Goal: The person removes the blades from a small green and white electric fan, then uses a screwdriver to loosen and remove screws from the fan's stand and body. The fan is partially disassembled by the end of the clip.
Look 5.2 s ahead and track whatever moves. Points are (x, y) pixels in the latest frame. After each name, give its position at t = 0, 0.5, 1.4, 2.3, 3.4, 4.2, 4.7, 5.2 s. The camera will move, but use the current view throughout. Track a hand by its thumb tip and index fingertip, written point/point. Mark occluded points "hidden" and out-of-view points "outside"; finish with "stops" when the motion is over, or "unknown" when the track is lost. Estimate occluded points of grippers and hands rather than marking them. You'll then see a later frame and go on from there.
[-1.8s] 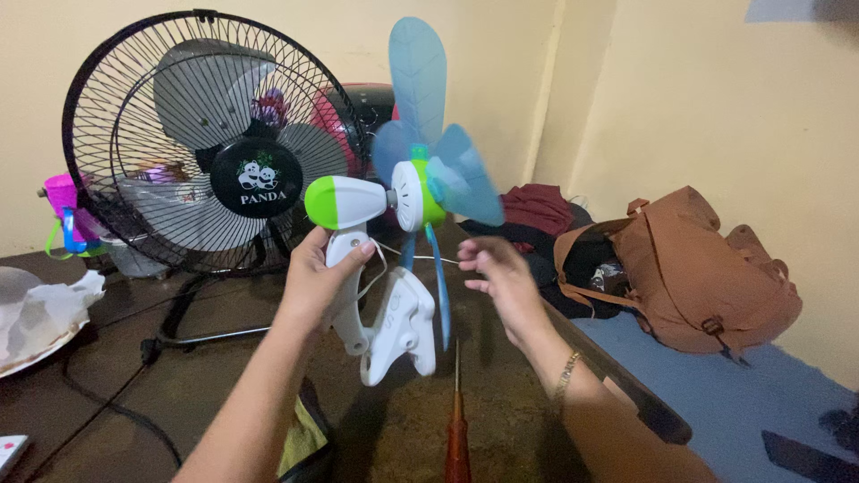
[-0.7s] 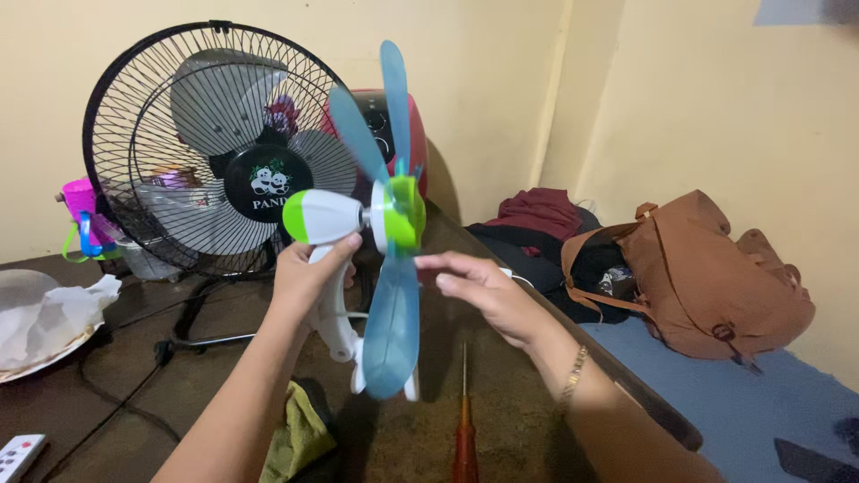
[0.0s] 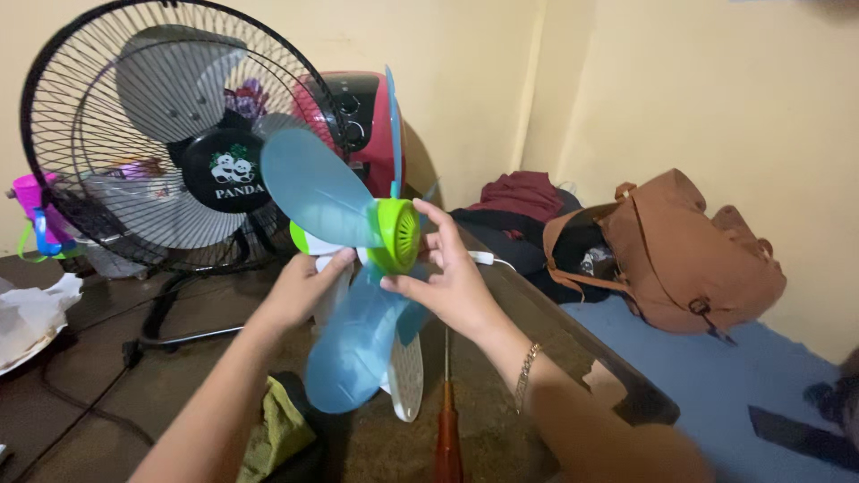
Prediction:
small green and white clip fan: (369, 258) (370, 274) (353, 333) (345, 302) (354, 278) (300, 252) (245, 243) (311, 275)
translucent blue fan blade: hidden (447, 240) (408, 333) (402, 279) (411, 272) (488, 216) (497, 209) (444, 279)
translucent blue fan blade: (393, 134) (418, 168) (400, 262) (369, 183) (398, 167) (323, 129) (288, 113) (374, 178)
translucent blue fan blade: (315, 185) (324, 167) (321, 256) (241, 248) (260, 174) (166, 156) (104, 126) (231, 160)
translucent blue fan blade: (352, 345) (309, 329) (274, 359) (242, 385) (219, 321) (133, 314) (71, 301) (169, 299)
translucent blue fan blade: (413, 318) (400, 342) (380, 405) (400, 361) (374, 360) (322, 330) (274, 332) (310, 353)
left hand: (349, 254)/(354, 269) (294, 235)/(319, 223) (346, 339)/(336, 307) (386, 326)/(352, 247) (391, 296)/(361, 214) (331, 262)/(286, 174) (295, 260)/(242, 168) (338, 298)/(287, 186)
right hand: (387, 290)/(416, 207) (387, 303)/(420, 223) (406, 364)/(407, 301) (414, 302)/(408, 258) (403, 303)/(420, 251) (495, 239)/(513, 188) (492, 239)/(519, 174) (448, 314)/(451, 253)

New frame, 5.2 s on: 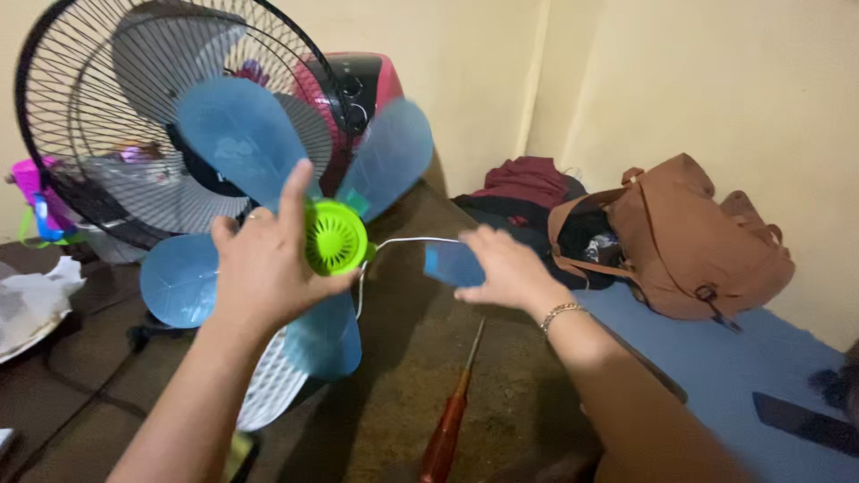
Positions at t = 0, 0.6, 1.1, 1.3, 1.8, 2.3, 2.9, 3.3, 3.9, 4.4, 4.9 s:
small green and white clip fan: (325, 258) (349, 283) (365, 285) (367, 290) (368, 297) (369, 301) (376, 305) (384, 302) stops
translucent blue fan blade: (459, 263) (439, 306) stops
translucent blue fan blade: (389, 158) (389, 213) (417, 233) (417, 237) (418, 245) (416, 261) (425, 280) (426, 277) (426, 284) stops
translucent blue fan blade: (244, 138) (292, 217) (332, 214) (333, 219) (333, 227) (348, 223) (367, 224) (368, 221) (379, 221) (387, 221) (386, 221)
translucent blue fan blade: (184, 279) (254, 325) (265, 295) (267, 303) (265, 309) (268, 296) (279, 279) (287, 280) (296, 271) stops
translucent blue fan blade: (325, 335) (366, 362) (360, 375) (362, 379) (366, 386) (354, 386) (348, 381) (359, 380) (356, 376) (305, 353) (330, 372)
red-handled screwdriver: (454, 407) (454, 407) (460, 393) (424, 400) (434, 400) stops
left hand: (352, 280)/(301, 166) (379, 311)/(345, 245) (387, 313)/(354, 254) (388, 313)/(353, 255) (389, 320)/(354, 262) (385, 327)/(361, 263) (388, 335)/(374, 257) (403, 330)/(380, 264) (400, 332)/(382, 266) (378, 332)/(391, 263) (385, 336)/(392, 261)
right hand: (461, 299)/(464, 237) (460, 340)/(431, 288) (483, 379)/(485, 351) (457, 400)/(467, 375) (450, 280)/(464, 265) (413, 279)/(405, 233) (429, 304)/(417, 258) (433, 283)/(418, 249) (438, 295)/(434, 264) (441, 291)/(428, 262) (438, 302)/(429, 260)

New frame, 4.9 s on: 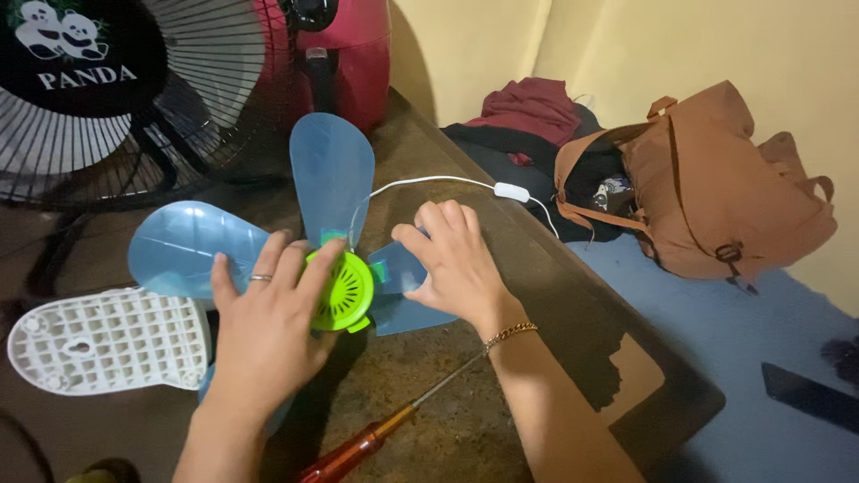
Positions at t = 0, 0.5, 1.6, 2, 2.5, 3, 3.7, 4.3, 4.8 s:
small green and white clip fan: (336, 293) (340, 290) (335, 289) (339, 286) (291, 277) (302, 286) (318, 288) (316, 303) (328, 297)
translucent blue fan blade: (397, 267) (398, 264) (393, 261) (405, 253) (454, 222) (408, 295) (475, 270) stops
translucent blue fan blade: (331, 177) (329, 176) (316, 175) (310, 165) (247, 143) (290, 166) (371, 208) (377, 207) (402, 245)
translucent blue fan blade: (192, 250) (192, 253) (176, 261) (171, 262) (85, 255) (129, 245) (247, 181) (218, 212) (289, 178)
translucent blue fan blade: (242, 398) (246, 388) (216, 396) (238, 404) (153, 399) (166, 394) (155, 334) (169, 353) (169, 286)
left hand: (330, 337)/(339, 237) (333, 329)/(335, 241) (325, 326)/(330, 236) (328, 325)/(315, 233) (280, 321)/(278, 231) (290, 326)/(291, 236) (276, 309)/(314, 240) (355, 352)/(281, 226) (344, 334)/(317, 235)
right hand: (407, 288)/(395, 235) (407, 288)/(385, 235) (405, 291)/(392, 233) (419, 285)/(408, 223) (436, 250)/(456, 174) (406, 335)/(401, 264) (396, 243)/(412, 216) (401, 243)/(396, 249) (416, 277)/(373, 204)

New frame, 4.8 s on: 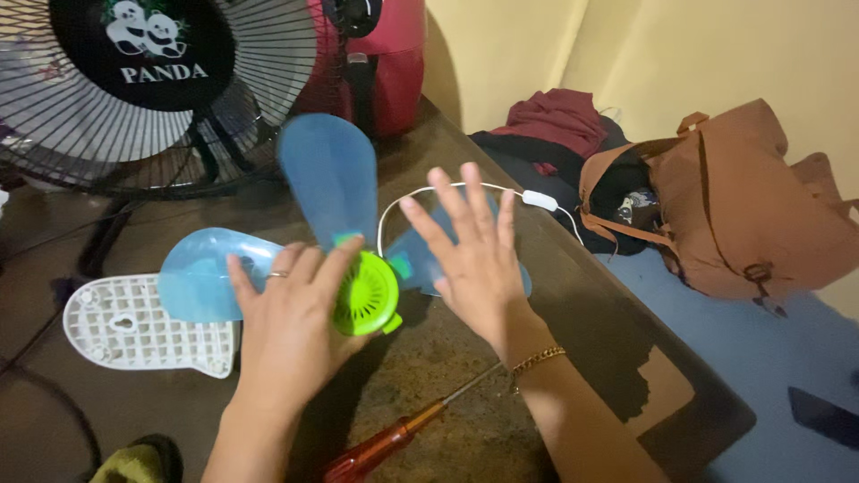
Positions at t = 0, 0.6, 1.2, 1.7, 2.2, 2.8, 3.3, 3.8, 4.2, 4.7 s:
small green and white clip fan: (360, 295) (363, 301) (365, 300) (359, 296) (285, 304) (327, 309) (341, 309) (329, 287) (320, 291) (327, 298)
translucent blue fan blade: (436, 248) (428, 269) (430, 269) (426, 275) (485, 242) (463, 257) (510, 282) (510, 282) (510, 282) hidden
translucent blue fan blade: (330, 178) (353, 181) (358, 180) (361, 176) (286, 178) (334, 186) (416, 209) (440, 211) (432, 220) (443, 256)
translucent blue fan blade: (215, 275) (218, 262) (219, 262) (219, 242) (130, 247) (175, 252) (265, 205) (313, 169) (308, 172) (343, 179)
left hand: (373, 332)/(354, 234) (361, 339)/(372, 246) (367, 331)/(376, 243) (359, 341)/(357, 231) (293, 355)/(284, 223) (333, 339)/(306, 254) (339, 338)/(366, 259) (363, 290)/(322, 249) (351, 279)/(329, 248) (374, 291)/(344, 253)
right hand: (442, 281)/(409, 207) (436, 274)/(430, 233) (446, 273)/(438, 234) (424, 279)/(411, 235) (479, 242)/(490, 212) (442, 286)/(462, 218) (440, 240)/(428, 224) (446, 239)/(444, 232) (456, 236)/(492, 170) (423, 300)/(402, 232)

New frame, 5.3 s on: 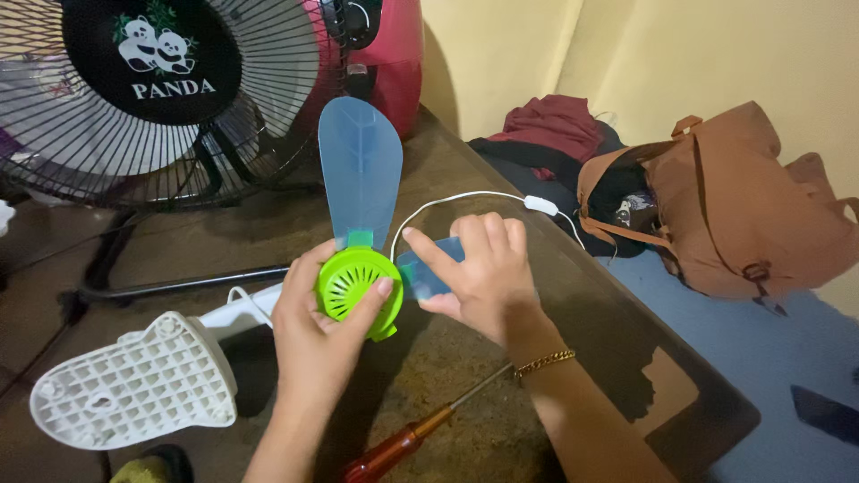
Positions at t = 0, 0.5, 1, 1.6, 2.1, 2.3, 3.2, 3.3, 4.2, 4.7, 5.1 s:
small green and white clip fan: (333, 298) (329, 297) (330, 298) (263, 292) (301, 296) (306, 299) (320, 307) (317, 305) (311, 302) (267, 298) (299, 307)
translucent blue fan blade: (436, 264) (435, 268) (437, 266) (472, 270) (457, 267) (502, 277) stops
translucent blue fan blade: (360, 170) (361, 173) (361, 167) (270, 154) (327, 165) (339, 173) (436, 257) (429, 264) (419, 265) (487, 238) (474, 279)
left hand: (386, 286)/(352, 245) (382, 289)/(351, 242) (386, 286)/(351, 239) (315, 272)/(264, 235) (359, 284)/(295, 236) (368, 291)/(297, 235) (372, 296)/(346, 265) (364, 288)/(344, 262) (350, 279)/(334, 259) (292, 274)/(275, 255) (307, 270)/(293, 267)
right hand: (431, 309)/(408, 236) (431, 311)/(403, 243) (433, 301)/(408, 240) (458, 309)/(455, 238) (455, 301)/(459, 236) (441, 271)/(465, 195) (420, 302)/(392, 240) (417, 303)/(389, 240) (414, 308)/(383, 246) (468, 263)/(483, 197) (433, 284)/(451, 212)

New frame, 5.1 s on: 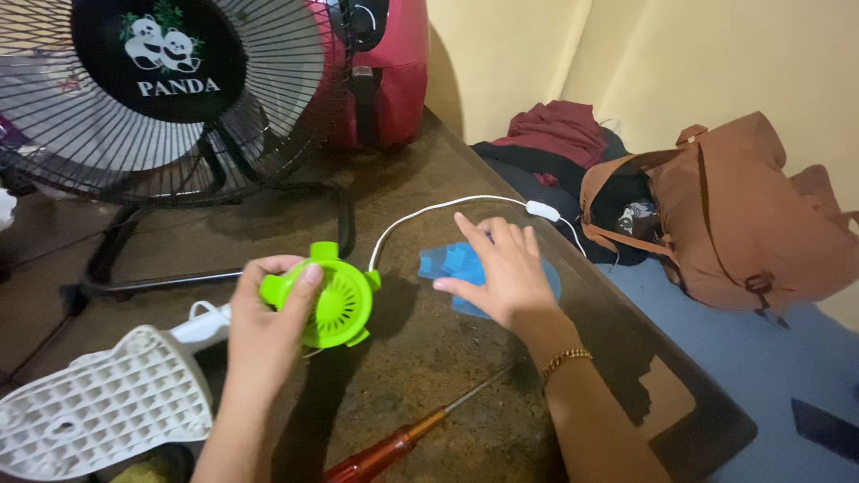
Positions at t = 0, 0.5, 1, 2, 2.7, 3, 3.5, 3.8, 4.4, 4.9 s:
small green and white clip fan: (306, 309) (348, 314) (328, 266) (383, 284) (386, 271) (362, 290) (334, 314) (341, 324) (338, 320) (336, 312)
translucent blue fan blade: (481, 284) (531, 339) stops
red-handled screwdriver: (423, 427) (423, 427) (423, 427) (423, 427) (423, 427) (423, 427) (423, 427) (423, 427) (446, 414) (543, 327)
left hand: (314, 273)/(300, 269) (334, 267)/(359, 272) (243, 279)/(177, 228) (377, 359)/(344, 290) (364, 326)/(346, 315) (347, 340)/(308, 329) (285, 361)/(290, 314) (364, 362)/(324, 336) (359, 344)/(324, 322) (360, 324)/(327, 318)
right hand: (439, 289)/(459, 217) (381, 347)/(376, 275) (455, 312)/(420, 278) (411, 235)/(406, 235) (418, 213)/(415, 180) (399, 242)/(392, 214) (413, 270)/(399, 256) (416, 296)/(409, 274) outside (562, 361)/(618, 307)

